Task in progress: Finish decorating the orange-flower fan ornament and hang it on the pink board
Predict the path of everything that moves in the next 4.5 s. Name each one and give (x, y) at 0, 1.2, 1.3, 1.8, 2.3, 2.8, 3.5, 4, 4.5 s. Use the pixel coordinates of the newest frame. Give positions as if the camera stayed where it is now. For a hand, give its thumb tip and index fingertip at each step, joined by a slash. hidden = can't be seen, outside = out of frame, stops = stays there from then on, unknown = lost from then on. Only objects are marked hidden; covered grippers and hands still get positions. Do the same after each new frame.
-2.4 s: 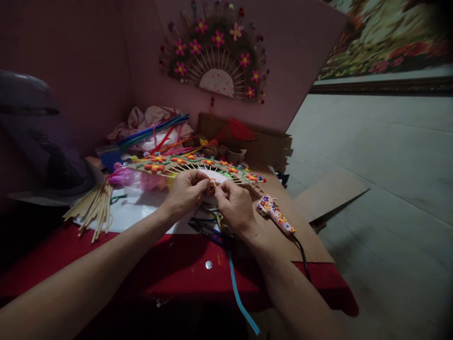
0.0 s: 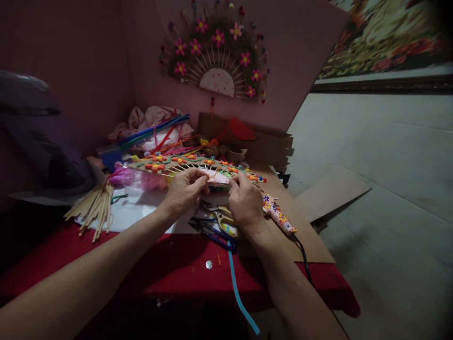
left hand: (211, 178)/(209, 182) (213, 186)/(213, 190) (212, 186)/(213, 191) (211, 183)/(212, 187) (214, 185)/(215, 189) (214, 183)/(215, 186) (212, 182)/(211, 187) stops
right hand: (232, 181)/(229, 183) (222, 184)/(219, 185) (226, 184)/(222, 182) (216, 183)/(214, 190) (215, 182)/(214, 184) (216, 182)/(217, 186) (216, 183)/(215, 187) stops

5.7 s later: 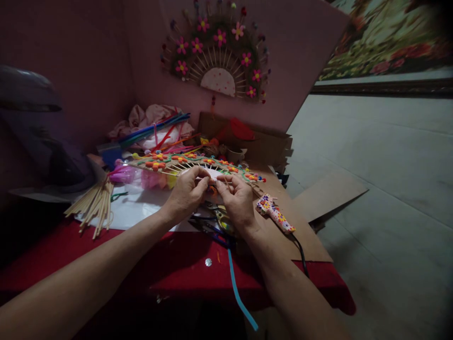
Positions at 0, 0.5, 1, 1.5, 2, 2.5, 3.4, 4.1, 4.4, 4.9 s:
left hand: (209, 179)/(210, 181) (210, 180)/(210, 182) (210, 181)/(210, 183) (209, 180)/(210, 184) (209, 181)/(211, 184) (216, 186)/(217, 184) stops

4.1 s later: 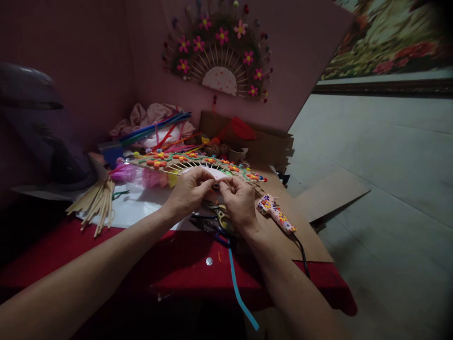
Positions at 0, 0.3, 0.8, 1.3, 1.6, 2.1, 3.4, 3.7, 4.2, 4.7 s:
right hand: (221, 182)/(216, 183) (221, 181)/(219, 182) (212, 186)/(211, 185) (215, 183)/(216, 187) (212, 186)/(212, 186) (219, 184)/(219, 188) (222, 181)/(223, 185) (227, 180)/(227, 184) (229, 183)/(228, 185) (233, 172)/(233, 179)

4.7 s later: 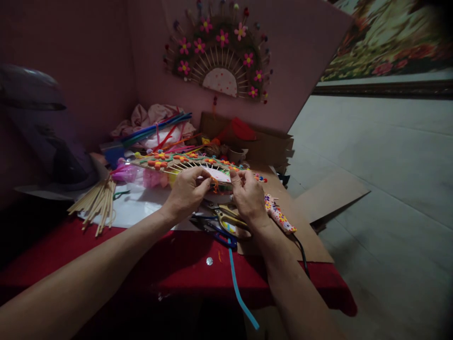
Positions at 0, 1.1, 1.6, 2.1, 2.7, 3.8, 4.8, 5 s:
left hand: (211, 180)/(213, 183) (215, 180)/(216, 184) (216, 182)/(217, 186) (214, 177)/(213, 178) (214, 175)/(213, 171) (217, 180)/(212, 169) stops
right hand: (233, 172)/(233, 179) (216, 182)/(214, 196) (236, 171)/(230, 184) (247, 168)/(242, 172) (218, 182)/(216, 186) (226, 178)/(223, 181) (218, 184)/(217, 188) (218, 183)/(217, 188)

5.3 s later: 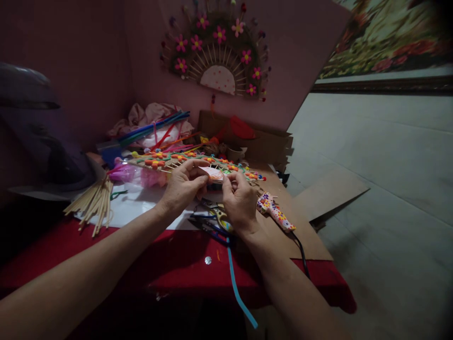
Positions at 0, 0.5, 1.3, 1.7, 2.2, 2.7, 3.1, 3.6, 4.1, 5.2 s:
fan ornament with orange flowers: (202, 163) (202, 163) (202, 163) (202, 163) (202, 163) (202, 163) (202, 163) (203, 163) (203, 161) (209, 110)
thin orange string: (214, 178) (210, 176) (211, 177) (214, 180) (211, 181) (205, 194) (194, 197) (194, 197) (193, 198) (213, 174)
left hand: (213, 178)/(210, 166) (211, 173)/(206, 164) (213, 176)/(208, 166) (213, 177)/(208, 167) (215, 179)/(212, 169) (203, 165)/(200, 161) (202, 164)/(200, 162) (200, 162)/(197, 168) (201, 164)/(197, 176) (218, 176)/(217, 172)
right hand: (226, 177)/(223, 180) (237, 171)/(236, 175) (215, 182)/(214, 186) (235, 171)/(233, 174) (211, 181)/(215, 182) (203, 202)/(210, 205) (226, 190)/(216, 208) (216, 179)/(219, 190) (219, 169)/(215, 180) (230, 143)/(230, 158)

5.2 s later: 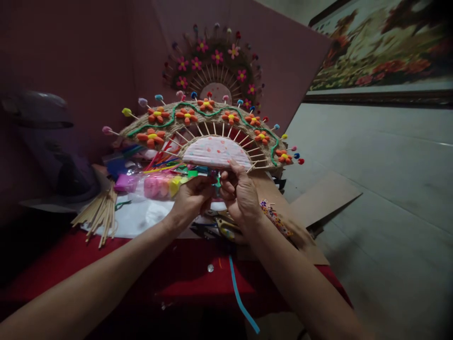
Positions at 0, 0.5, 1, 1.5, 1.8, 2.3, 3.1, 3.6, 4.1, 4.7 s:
fan ornament with orange flowers: (211, 128) (230, 95) (212, 101) (217, 95) (219, 107) (210, 121) (214, 128) (212, 131) stops
thin orange string: (214, 185) (226, 165) (215, 179) hidden hidden hidden hidden hidden hidden hidden
left hand: (219, 186)/(218, 183) (215, 198)/(216, 202) (217, 190)/(219, 189) (206, 192)/(210, 177) (216, 195)/(217, 196) (196, 160)/(198, 161) (211, 183)/(210, 180) (210, 179)/(208, 175) (213, 181)/(212, 176) (210, 182)/(210, 178)
right hand: (230, 157)/(230, 170) (250, 127)/(250, 145) (235, 142)/(236, 154) (238, 141)/(239, 153) (239, 149)/(240, 159) (227, 165)/(226, 174) (225, 166)/(224, 174) (224, 168)/(223, 176) stops

